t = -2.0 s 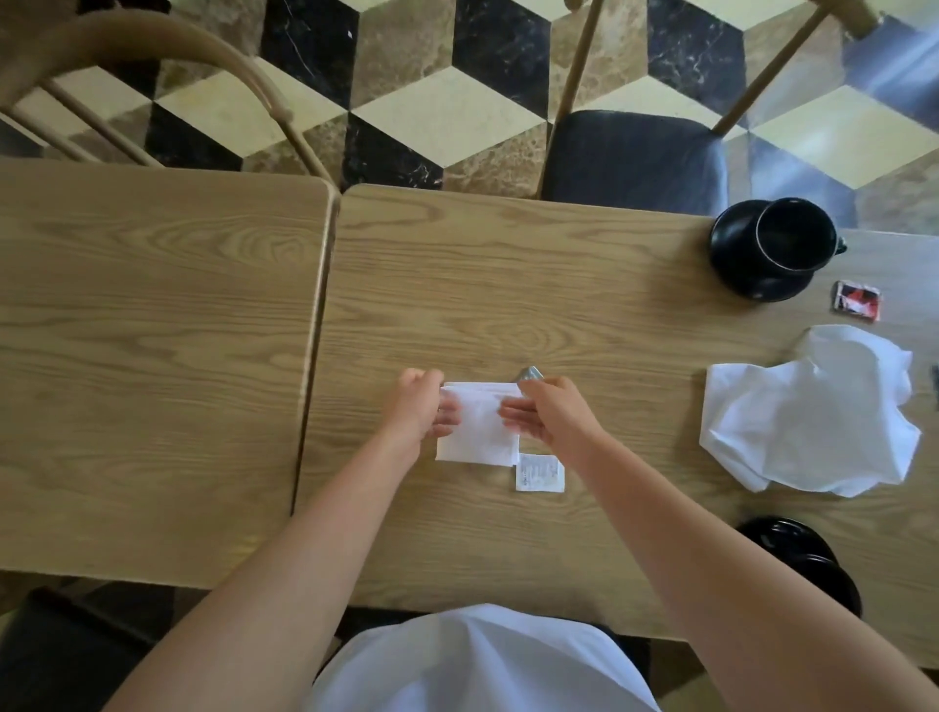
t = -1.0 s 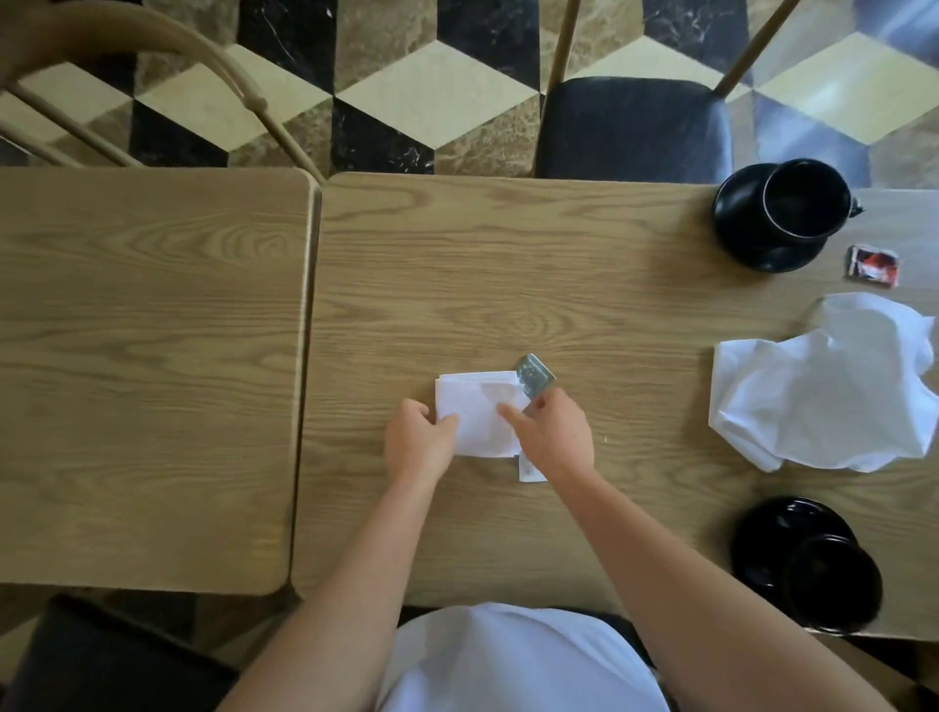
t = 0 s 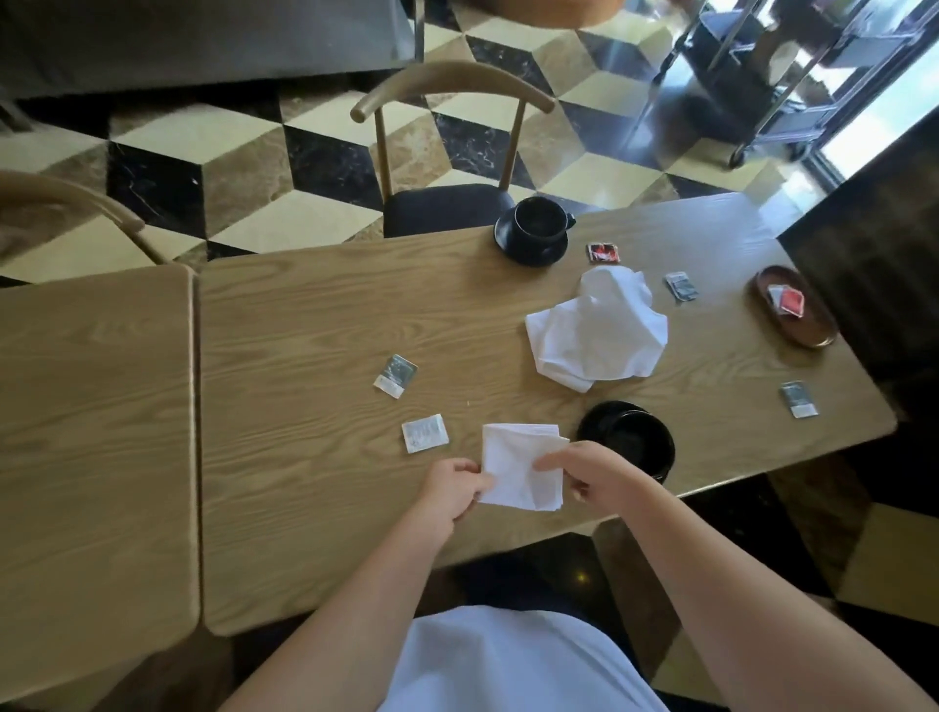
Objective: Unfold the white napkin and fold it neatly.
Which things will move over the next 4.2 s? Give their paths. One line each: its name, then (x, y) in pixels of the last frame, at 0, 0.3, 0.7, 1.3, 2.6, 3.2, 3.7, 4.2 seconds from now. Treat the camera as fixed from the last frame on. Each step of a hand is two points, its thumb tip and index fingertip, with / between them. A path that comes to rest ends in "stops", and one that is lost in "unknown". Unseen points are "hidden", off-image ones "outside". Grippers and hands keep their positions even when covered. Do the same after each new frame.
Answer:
white cloth napkin: (602, 329) (602, 329) (602, 329) (598, 328) (492, 293) (345, 366) (320, 379) (309, 383)
left hand: (490, 487)/(485, 479) (494, 481)/(496, 489) (509, 477)/(482, 469) (626, 385)/(620, 385) (400, 288)/(410, 291) (55, 386)/(190, 318) (132, 307)/(176, 316) (103, 286)/(151, 290)
right hand: (535, 469)/(543, 471) (548, 451)/(549, 458) (558, 460)/(556, 458) (640, 353)/(653, 344) (502, 202)/(497, 213) (368, 246)/(379, 294) (242, 298)/(243, 330) (430, 277)/(421, 286)

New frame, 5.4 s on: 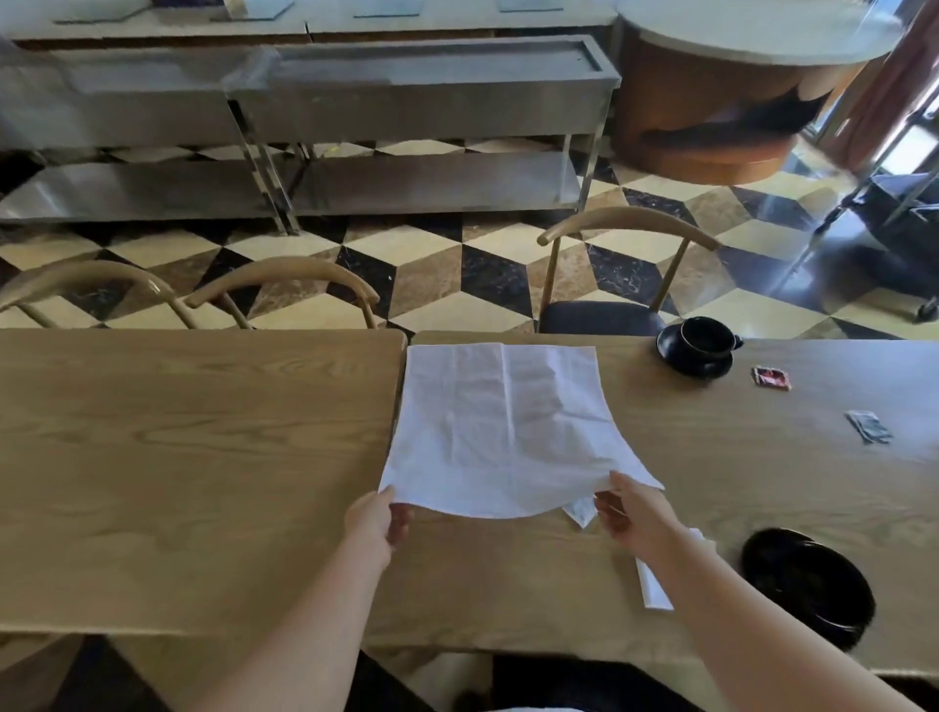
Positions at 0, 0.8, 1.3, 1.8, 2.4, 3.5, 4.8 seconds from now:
white cloth napkin: (509, 429) (509, 400) (509, 392) (507, 399) (509, 394) (508, 394) (522, 433)
left hand: (396, 491)/(398, 494) (423, 412)/(415, 412) (411, 356)/(411, 362) (415, 355)/(406, 360) (467, 413)/(468, 422) (567, 427)/(577, 447) (484, 497)/(488, 487)
right hand: (604, 481)/(603, 483) (616, 420)/(613, 415) (591, 354)/(595, 360) (591, 358)/(598, 362) (537, 431)/(527, 427) (546, 373)/(551, 372) (579, 483)/(579, 487)

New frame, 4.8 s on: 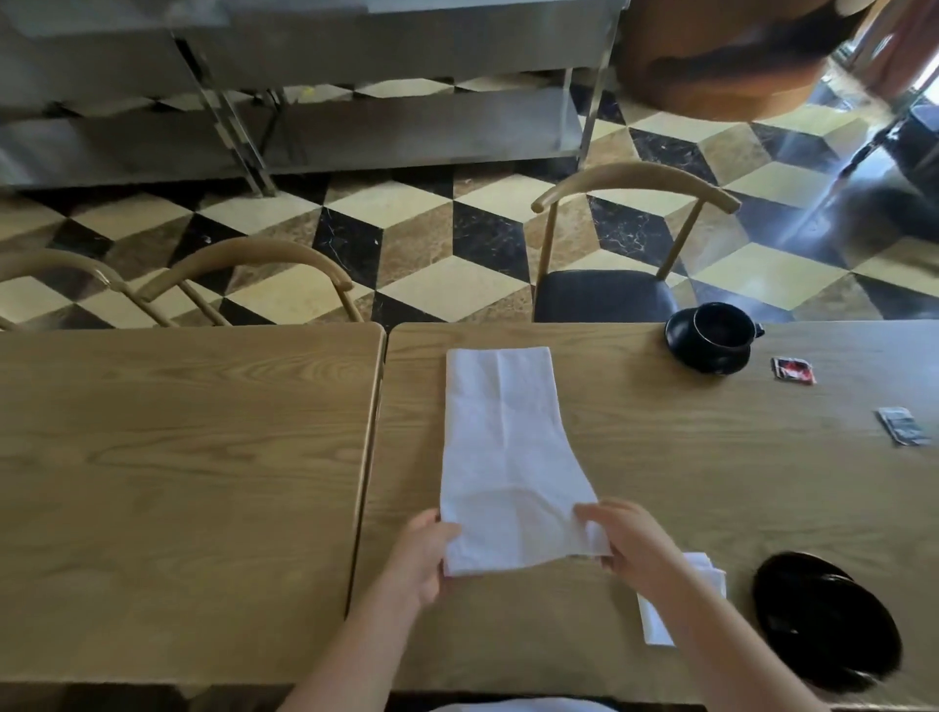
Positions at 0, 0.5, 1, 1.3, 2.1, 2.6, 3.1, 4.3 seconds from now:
white cloth napkin: (509, 461) (510, 438) (508, 407) (504, 411) (502, 407) (503, 408) (506, 412) (510, 438)
left hand: (465, 538)/(472, 521) (447, 503)/(456, 500) (449, 377)/(452, 387) (443, 377)/(445, 381) (472, 444)/(481, 453) (446, 451)/(441, 457) (449, 447)/(447, 454) (450, 412)/(455, 405)
right hand: (573, 521)/(573, 527) (587, 493)/(572, 498) (557, 369)/(564, 380) (552, 364)/(555, 371) (518, 447)/(514, 450) (565, 435)/(573, 441) (567, 437)/(576, 447) (572, 413)/(567, 417)

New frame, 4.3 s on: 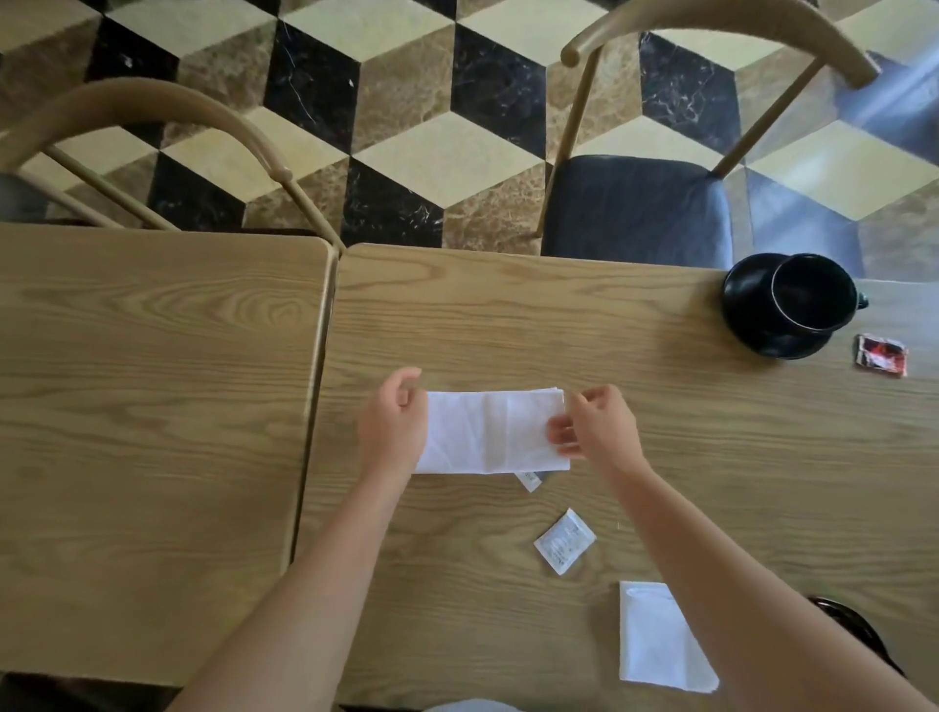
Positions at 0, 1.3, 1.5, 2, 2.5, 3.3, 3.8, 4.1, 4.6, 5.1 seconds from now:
white cloth napkin: (491, 432) (484, 433) (483, 436) (480, 380) (516, 439) (518, 395) (515, 396) (519, 396) (537, 383) (930, 595)
left hand: (414, 393)/(421, 379) (494, 493)/(497, 493) (514, 480)/(522, 489) (495, 442)/(504, 422) (484, 486)/(468, 444) (501, 385)/(478, 347) (506, 424)/(493, 377) (511, 422)/(491, 371) (530, 400)/(527, 393) (893, 592)/(883, 509)
right hand: (577, 404)/(569, 405) (506, 419)/(515, 385) (514, 405)/(509, 402) (511, 397)/(535, 400) (550, 489)/(556, 487) (551, 358)/(555, 368) (524, 432)/(533, 402) (520, 432)/(525, 399) (558, 407)/(565, 431) outside/(924, 566)

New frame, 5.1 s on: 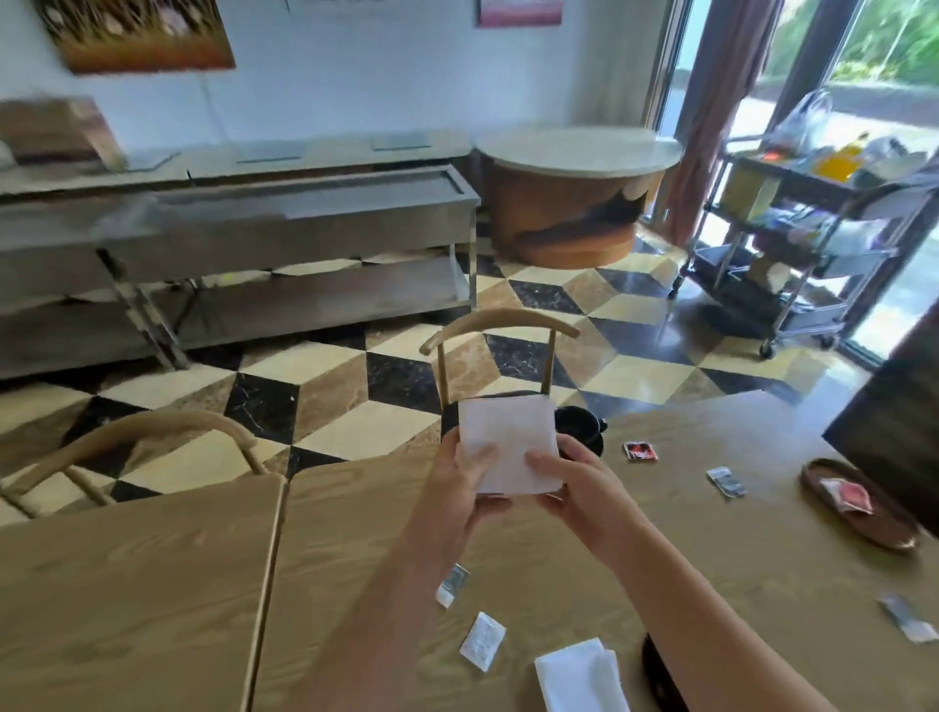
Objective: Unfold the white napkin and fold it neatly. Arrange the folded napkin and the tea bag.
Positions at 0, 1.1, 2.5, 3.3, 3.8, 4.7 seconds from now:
white cloth napkin: (509, 445) (814, 298) (634, 426) (634, 436) stops
green and white tea bag packet: (452, 584) (452, 584) (452, 584) (452, 584) (452, 584) (500, 587)
left hand: (497, 446)/(493, 428) (773, 310)/(750, 275) (680, 496)/(649, 470) (607, 559)/(611, 544) (499, 646)/(475, 626) (484, 656)/(487, 644)
right hand: (526, 462)/(518, 445) (848, 295)/(833, 286) (650, 424)/(643, 429) (648, 513)/(642, 505) (515, 602)/(506, 595) (507, 582)/(506, 574)

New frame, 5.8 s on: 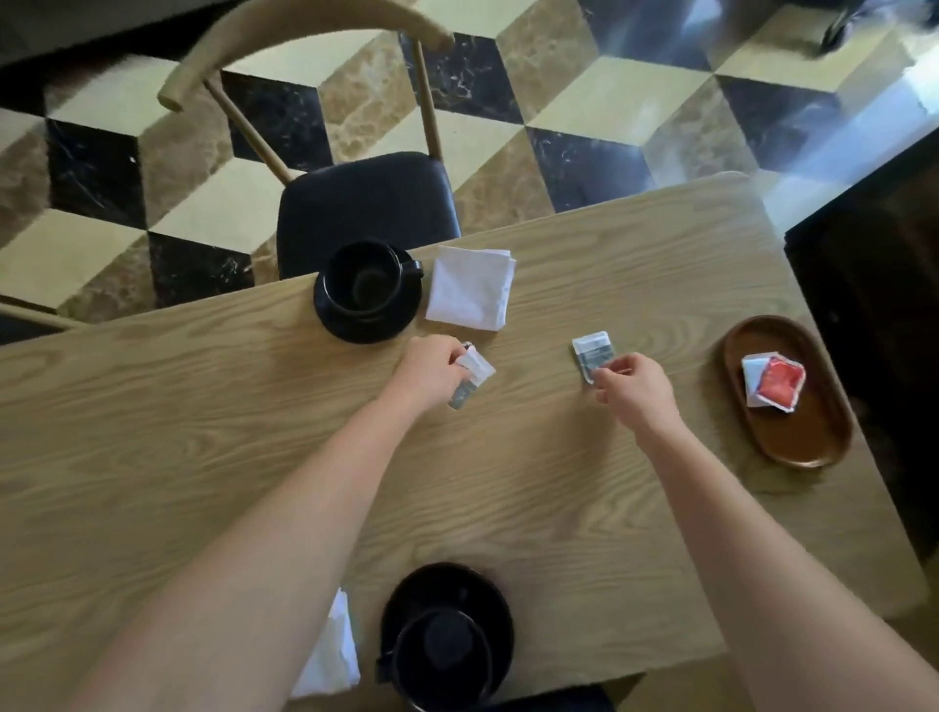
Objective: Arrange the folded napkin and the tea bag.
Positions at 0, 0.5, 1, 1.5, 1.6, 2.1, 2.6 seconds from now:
green and white tea bag packet: (469, 374) (464, 373) (584, 452) (675, 507) (688, 513) (804, 456) (790, 422)
red and black tea bag packet: hidden hidden hidden hidden hidden (755, 462) (763, 440)
green and white tea bag packet: (594, 355) (592, 354) (691, 467) (751, 547) (752, 546) (850, 433) hidden
green and white tea bag packet: (746, 559) (746, 559) (746, 559) (764, 574) (767, 577) hidden hidden
left hand: (463, 372)/(464, 376) (467, 364)/(459, 346) (589, 449)/(572, 449) (674, 505)/(675, 490) (686, 510)/(686, 497) (799, 448)/(770, 425) (776, 413)/(768, 406)
right hand: (596, 375)/(598, 374) (593, 348)/(611, 350) (683, 462)/(704, 476) (743, 537)/(767, 543) (743, 533)/(763, 545) (830, 430)/(818, 430) (798, 417)/(813, 408)

